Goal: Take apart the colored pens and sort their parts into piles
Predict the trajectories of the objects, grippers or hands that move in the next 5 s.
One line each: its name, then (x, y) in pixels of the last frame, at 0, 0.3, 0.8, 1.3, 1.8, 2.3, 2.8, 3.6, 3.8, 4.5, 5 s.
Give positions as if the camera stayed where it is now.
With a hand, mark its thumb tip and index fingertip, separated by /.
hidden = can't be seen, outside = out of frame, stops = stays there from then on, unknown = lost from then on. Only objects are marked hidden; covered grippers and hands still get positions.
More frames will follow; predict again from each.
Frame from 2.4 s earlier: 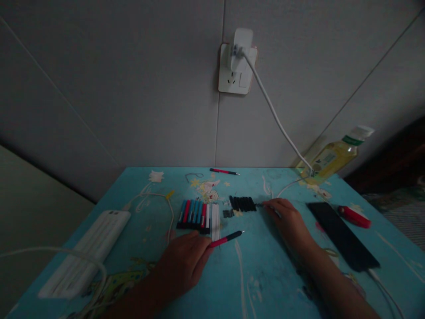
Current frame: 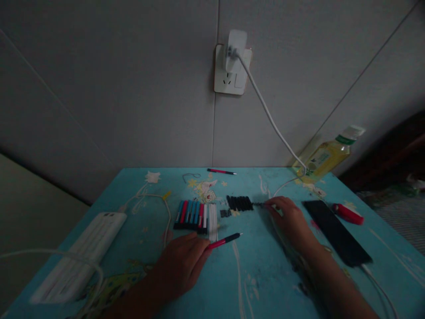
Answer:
right hand: (268, 207)/(265, 206) (277, 202)/(273, 198) (274, 206)/(270, 203) (273, 208)/(268, 205) (272, 208)/(267, 204) (269, 209)/(265, 202) (268, 209)/(264, 199) (267, 208)/(264, 204) (266, 208)/(263, 204) stops

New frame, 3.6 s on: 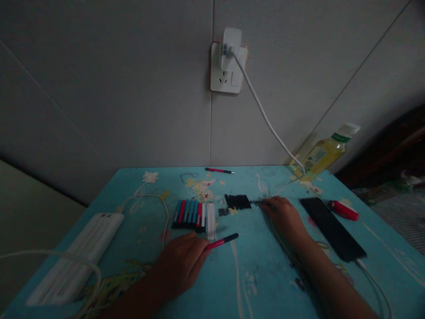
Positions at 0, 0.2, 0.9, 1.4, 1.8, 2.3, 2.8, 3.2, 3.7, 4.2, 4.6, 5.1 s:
red pen barrel: (214, 244) (214, 244) (215, 243) (215, 244) (216, 241) (215, 245) (214, 246) (215, 248) (215, 247) (211, 237) stops
black rubber pen grip: (231, 237) (231, 238) (231, 238) (231, 238) (232, 236) (231, 239) (232, 241) (232, 244) (232, 241) (228, 229) (225, 224) (225, 226)
left hand: (207, 250)/(209, 249) (206, 250)/(208, 251) (206, 251)/(208, 250) (207, 251)/(209, 250) (208, 247)/(210, 245) (209, 249)/(211, 247) (206, 251)/(203, 256) (209, 253)/(207, 256) (208, 252)/(207, 255) (203, 243)/(205, 243) (201, 240)/(204, 238) (202, 242)/(204, 242)
right hand: (265, 206)/(262, 202) (264, 206)/(261, 203) (266, 206)/(263, 204) (264, 206)/(263, 205) (258, 213)/(255, 210) (234, 238)/(233, 246) (231, 252)/(226, 234) (227, 256)/(224, 242) (229, 249)/(228, 243) (241, 228)/(238, 224) (252, 217)/(248, 215) (251, 218)/(246, 217)

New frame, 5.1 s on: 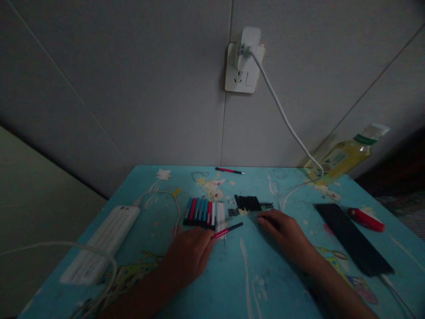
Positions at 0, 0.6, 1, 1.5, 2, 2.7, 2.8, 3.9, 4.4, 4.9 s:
red pen barrel: (219, 234) (221, 237) (223, 238) (223, 237) (223, 237) (223, 240) (224, 242) (223, 247) (224, 249) (221, 240)
black rubber pen grip: (235, 227) (239, 230) (241, 231) (240, 231) (240, 230) (240, 237) (241, 239) (238, 242) (238, 245) (243, 235)
left hand: (212, 240)/(213, 241) (213, 244)/(216, 241) (214, 246)/(223, 235) (209, 247)/(229, 234) (208, 246)/(228, 233) (210, 253)/(231, 237) (211, 254)/(231, 238) (217, 253)/(230, 239) (221, 255)/(226, 243) (212, 248)/(229, 236)
right hand: (262, 221)/(257, 220) (261, 225)/(256, 220) (258, 229)/(251, 224) (258, 229)/(251, 225) (259, 227)/(253, 223) (253, 237)/(243, 233) (252, 238)/(242, 235) (246, 244)/(240, 243) (244, 248)/(237, 248) (249, 239)/(243, 236)

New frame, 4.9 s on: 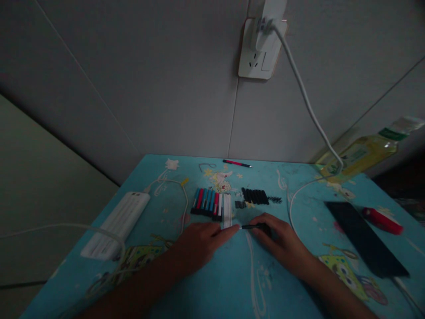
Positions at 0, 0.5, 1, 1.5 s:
red pen barrel: (228, 229) (223, 227) (221, 220) (222, 220)
black rubber pen grip: (250, 227) (261, 217) (265, 211) (274, 221)
left hand: (218, 237)/(236, 227) (215, 234)/(232, 223) (209, 229)/(228, 217) (210, 230)/(229, 217)
right hand: (256, 231)/(250, 227) (264, 220)/(260, 221) (268, 217)/(260, 211) (265, 222)/(268, 226)

